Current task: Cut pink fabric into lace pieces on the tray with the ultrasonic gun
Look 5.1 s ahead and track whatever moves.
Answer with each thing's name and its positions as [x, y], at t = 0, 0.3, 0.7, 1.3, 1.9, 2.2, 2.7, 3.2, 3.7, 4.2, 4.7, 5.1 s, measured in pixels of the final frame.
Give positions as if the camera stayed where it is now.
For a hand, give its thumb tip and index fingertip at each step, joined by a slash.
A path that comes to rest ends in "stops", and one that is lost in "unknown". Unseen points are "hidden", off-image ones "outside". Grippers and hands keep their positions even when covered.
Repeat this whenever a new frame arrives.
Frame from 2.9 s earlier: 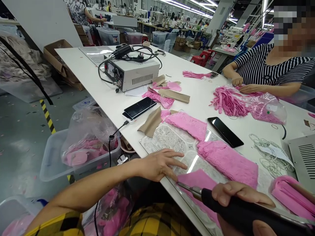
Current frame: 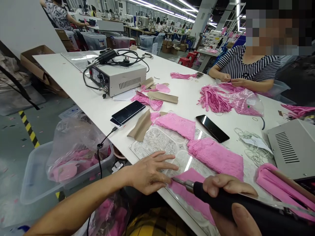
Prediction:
black ultrasonic gun: [249, 208] [299, 213] [298, 210] [292, 207] outside outside outside outside outside outside outside outside
left hand: [165, 185]/[169, 186] [174, 182]/[181, 183] [185, 186]/[190, 182] [185, 187]/[189, 183] [168, 183]/[181, 183] [182, 180]/[193, 179] [223, 206]/[225, 198] [216, 201]/[229, 202] [219, 203]/[229, 201] [221, 204]/[229, 200] [224, 230]/[232, 220] outside/[234, 225]
right hand: [240, 201]/[231, 193] [281, 196]/[273, 187] [265, 188]/[260, 180] [257, 183]/[253, 179] [310, 207]/[303, 199] outside outside outside outside outside outside outside

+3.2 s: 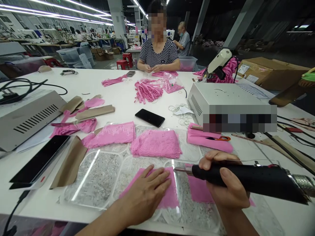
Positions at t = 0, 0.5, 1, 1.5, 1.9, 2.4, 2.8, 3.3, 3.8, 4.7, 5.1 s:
black ultrasonic gun: [249, 179] [243, 177] [243, 178] [253, 188] [245, 185] [245, 186] [251, 191] [247, 191] [216, 180] [194, 176] [188, 175]
left hand: [162, 192]/[172, 182] [164, 191]/[172, 181] [165, 191]/[172, 181] [170, 215]/[175, 199] [173, 220]/[176, 203] [173, 219]/[177, 203] [173, 223]/[178, 205] [173, 225]/[177, 204] [139, 200]/[145, 183] [137, 202]/[141, 183] [134, 207]/[138, 187]
right hand: [223, 169]/[217, 161] [218, 167]/[213, 159] [212, 167]/[210, 163] [237, 181]/[228, 172] [225, 177]/[219, 169] [223, 179]/[217, 173] [240, 187]/[228, 178] [232, 188]/[222, 182] [202, 171]/[198, 165] [178, 167]/[176, 163] [175, 167]/[173, 163]

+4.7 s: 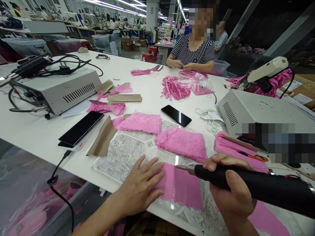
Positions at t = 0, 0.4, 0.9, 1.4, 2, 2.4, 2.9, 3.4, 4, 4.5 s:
black ultrasonic gun: [251, 184] [242, 181] [219, 178] [213, 180] [207, 182] [295, 190] outside outside outside outside
left hand: [161, 189]/[165, 173] [159, 193]/[163, 176] [148, 205]/[156, 191] [144, 208]/[153, 194] [136, 209]/[147, 194] [145, 198]/[158, 194] [231, 219]/[231, 205] [229, 221]/[230, 206] [232, 229]/[230, 211] [232, 231]/[230, 218]
right hand: [226, 170]/[223, 165] [222, 168]/[220, 164] [201, 167]/[199, 163] [202, 169]/[199, 165] [193, 172]/[192, 169] [290, 181]/[283, 175] outside/[306, 181] [300, 180]/[294, 177] outside/[306, 187] outside/[314, 194]

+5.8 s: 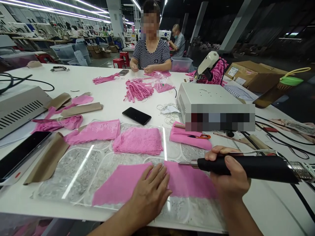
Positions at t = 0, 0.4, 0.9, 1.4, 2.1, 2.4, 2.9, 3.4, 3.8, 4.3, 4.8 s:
black ultrasonic gun: [246, 167] [243, 165] [241, 165] [259, 170] [276, 174] [278, 173] [308, 188] [307, 186] outside outside outside
left hand: [169, 188]/[171, 176] [169, 188]/[171, 176] [169, 187]/[170, 177] [169, 186]/[171, 176] [169, 187]/[171, 176] [168, 186]/[171, 176] [171, 193]/[176, 185] [173, 194]/[178, 186] [172, 193]/[178, 186] stops
right hand: [226, 158]/[223, 155] [224, 157]/[221, 154] [219, 157]/[217, 155] [238, 160]/[235, 157] [255, 163]/[251, 159] [250, 161]/[247, 159] [275, 173]/[268, 169] [268, 172]/[263, 169] [290, 187]/[282, 180] [283, 183]/[276, 177] [284, 183]/[277, 179]

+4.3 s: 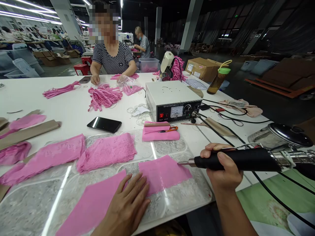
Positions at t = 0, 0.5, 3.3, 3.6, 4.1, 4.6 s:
black ultrasonic gun: [240, 161] [242, 160] [151, 219] [151, 219] [151, 219] hidden
pink lace fabric piece: [91, 205] [91, 205] [91, 205] [91, 205] [99, 216] [96, 197]
pink lace fabric piece: [163, 174] [163, 174] [108, 202] [112, 194] [106, 206] [101, 190]
left hand: [146, 197]/[151, 186] [145, 196]/[151, 184] [69, 219]/[69, 220] [64, 225]/[71, 223] outside [47, 210]/[54, 211]
right hand: [219, 154]/[216, 151] [219, 154]/[216, 152] [135, 214]/[131, 205] [127, 202]/[127, 202] [127, 219]/[120, 215] [101, 190]/[114, 190]

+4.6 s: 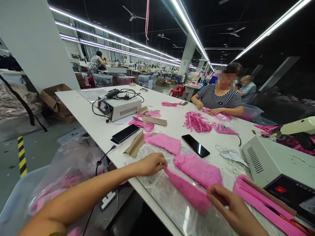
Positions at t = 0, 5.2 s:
right hand: [206, 193]/[209, 203] [171, 160]/[170, 156]

